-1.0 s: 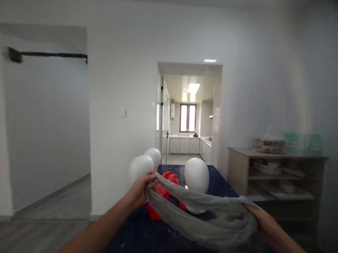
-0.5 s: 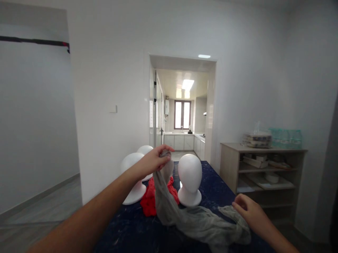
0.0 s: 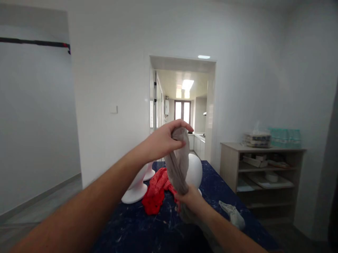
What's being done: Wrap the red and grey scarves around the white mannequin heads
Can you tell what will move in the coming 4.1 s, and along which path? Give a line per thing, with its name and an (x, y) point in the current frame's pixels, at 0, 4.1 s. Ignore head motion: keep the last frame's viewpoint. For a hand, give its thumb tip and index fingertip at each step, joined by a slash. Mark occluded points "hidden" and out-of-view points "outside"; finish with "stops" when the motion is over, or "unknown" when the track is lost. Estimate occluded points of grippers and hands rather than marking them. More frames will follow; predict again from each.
grey scarf: (178, 169) (210, 197)
left hand: (182, 143)/(191, 133) (193, 201)/(191, 199)
right hand: (174, 195)/(176, 190) (197, 189)/(195, 193)

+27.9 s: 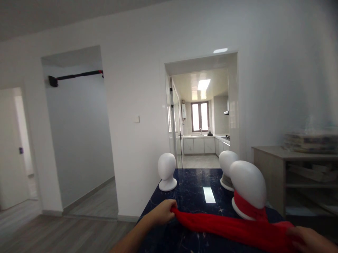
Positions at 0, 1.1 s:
deep red scarf: (232, 228) (204, 218)
left hand: (172, 215)/(176, 212) (182, 207)/(190, 202)
right hand: (291, 237)/(285, 236) (198, 204)/(199, 210)

